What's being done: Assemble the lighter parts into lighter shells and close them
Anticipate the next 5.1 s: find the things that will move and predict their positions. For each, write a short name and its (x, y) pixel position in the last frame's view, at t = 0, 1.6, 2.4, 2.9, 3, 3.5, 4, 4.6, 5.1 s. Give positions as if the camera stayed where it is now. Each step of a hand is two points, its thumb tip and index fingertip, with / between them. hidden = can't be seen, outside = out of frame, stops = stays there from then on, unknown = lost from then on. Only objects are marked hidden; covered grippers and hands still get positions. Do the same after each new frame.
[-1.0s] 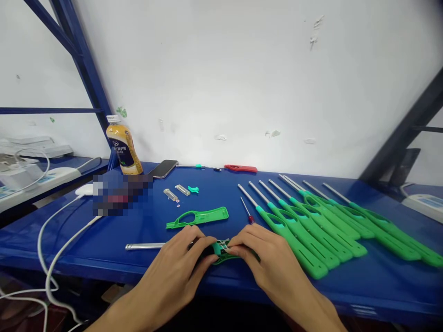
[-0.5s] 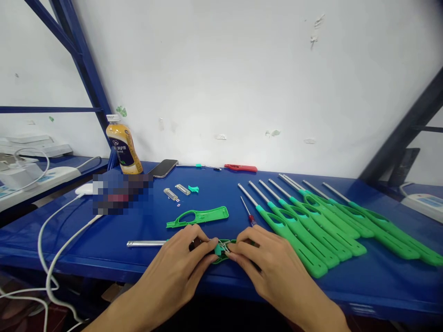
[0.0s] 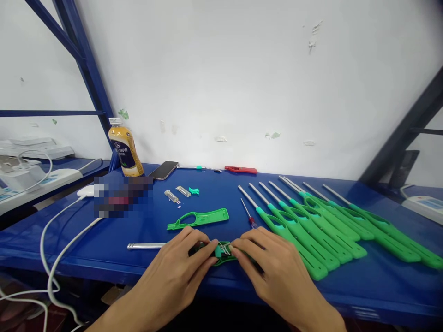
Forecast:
clear plastic fuel tank: (172, 196) (241, 242) (238, 233) (243, 237) (243, 239) (242, 242) (242, 243) (238, 250) (235, 251)
tiny white plastic lever: (179, 207) (179, 207) (201, 222) (219, 235) (222, 237) (228, 240) (229, 242) hidden hidden
right hand: (236, 250)/(230, 253) (247, 246)/(240, 232) (247, 239)/(236, 229) (248, 243)/(237, 233) (251, 245)/(237, 234) (253, 247)/(238, 237) (254, 247)/(239, 237) (262, 251)/(233, 242) (260, 250)/(228, 242)

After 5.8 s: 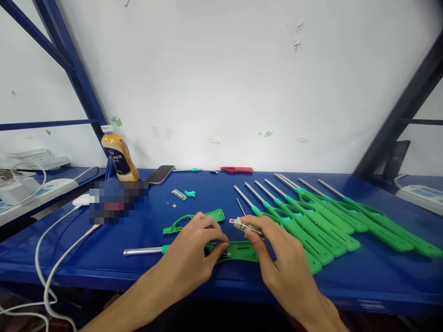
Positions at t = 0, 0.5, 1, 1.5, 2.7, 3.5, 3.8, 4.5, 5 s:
clear plastic fuel tank: (244, 226) (237, 232) (233, 238) (230, 257) (230, 256) (231, 255) (231, 255) (232, 253) (237, 240)
left hand: (226, 242)/(228, 251) (221, 228)/(221, 236) (211, 218)/(216, 220) (197, 226)/(213, 232) (204, 242)/(209, 249) (203, 237)/(212, 241) (200, 235)/(212, 214) (214, 237)/(223, 241) (214, 238)/(221, 244)
right hand: (249, 232)/(239, 225) (241, 235)/(230, 236) (238, 241)/(229, 241) (230, 255)/(211, 240) (228, 256)/(213, 240) (228, 257)/(216, 247) (228, 257)/(216, 247) (231, 252)/(219, 245) (237, 237)/(237, 250)

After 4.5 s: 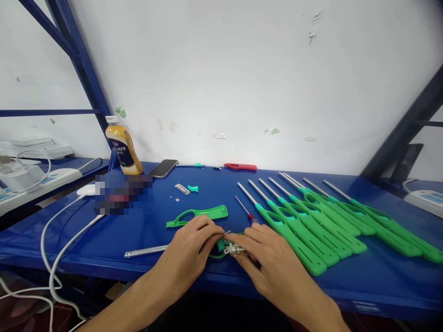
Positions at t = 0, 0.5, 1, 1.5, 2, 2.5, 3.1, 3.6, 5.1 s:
clear plastic fuel tank: (235, 249) (242, 236) (240, 237) (238, 238) (238, 238) (238, 238) (237, 239) (238, 240) (241, 241)
left hand: (217, 232)/(226, 237) (217, 234)/(225, 240) (219, 235)/(226, 241) (220, 236)/(227, 243) (220, 236)/(226, 243) (220, 237)/(227, 243) (221, 237)/(227, 243) (221, 238)/(226, 246) (219, 240)/(228, 242)
right hand: (235, 249)/(223, 240) (241, 234)/(241, 246) (240, 235)/(236, 244) (239, 236)/(237, 246) (239, 236)/(236, 244) (239, 236)/(236, 243) (239, 237)/(235, 244) (237, 240)/(233, 246) (239, 245)/(237, 247)

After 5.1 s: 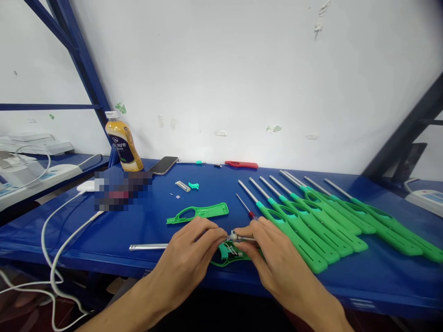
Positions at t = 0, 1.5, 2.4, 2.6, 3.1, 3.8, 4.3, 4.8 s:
clear plastic fuel tank: (242, 238) (242, 241) (243, 237) (241, 239) (242, 233) (244, 244) (245, 250) (244, 250)
left hand: (220, 237)/(229, 239) (219, 238)/(228, 242) (221, 237)/(228, 238) (219, 237)/(229, 240) (213, 237)/(225, 225) (226, 257)/(230, 236) (226, 257)/(232, 246) (222, 254)/(231, 243)
right hand: (240, 242)/(238, 244) (238, 247)/(236, 247) (240, 240)/(236, 242) (239, 241)/(235, 243) (243, 234)/(238, 234) (248, 236)/(243, 244) (248, 243)/(240, 242) (244, 248)/(235, 242)

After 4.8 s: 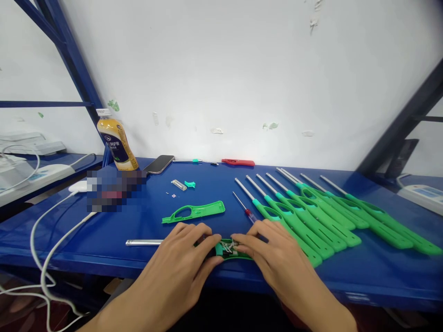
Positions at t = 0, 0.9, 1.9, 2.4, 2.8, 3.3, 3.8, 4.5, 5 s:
green lighter shell cover: (196, 211) (196, 211) (196, 211) (196, 211) (197, 210) (200, 212) (196, 199) (227, 231) (224, 232)
left hand: (218, 252)/(227, 241) (218, 256)/(233, 245) (208, 246)/(221, 235) (191, 216)/(203, 213) (189, 210)/(188, 207) (192, 212)/(187, 208) (190, 199)/(183, 207) (207, 234)/(210, 247) (200, 243)/(211, 222)
right hand: (240, 246)/(231, 240) (244, 245)/(236, 247) (245, 243)/(238, 247) (246, 244)/(240, 247) (245, 244)/(238, 245) (246, 243)/(238, 241) (249, 242)/(242, 220) (270, 242)/(253, 218) (250, 241)/(247, 220)

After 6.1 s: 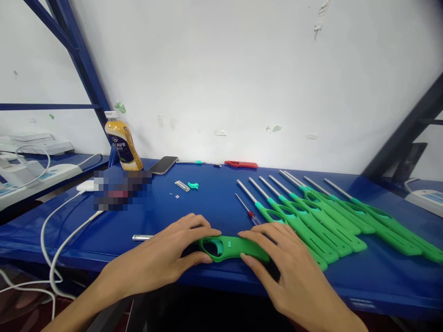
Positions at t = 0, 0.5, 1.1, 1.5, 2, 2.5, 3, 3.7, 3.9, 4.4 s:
left hand: (210, 256)/(225, 241) (211, 255)/(227, 237) (210, 252)/(226, 239) (209, 252)/(226, 240) (209, 252)/(230, 235) (204, 252)/(225, 236) (196, 243)/(215, 234) (196, 241)/(216, 243) (194, 243)/(216, 245) (196, 241)/(217, 242)

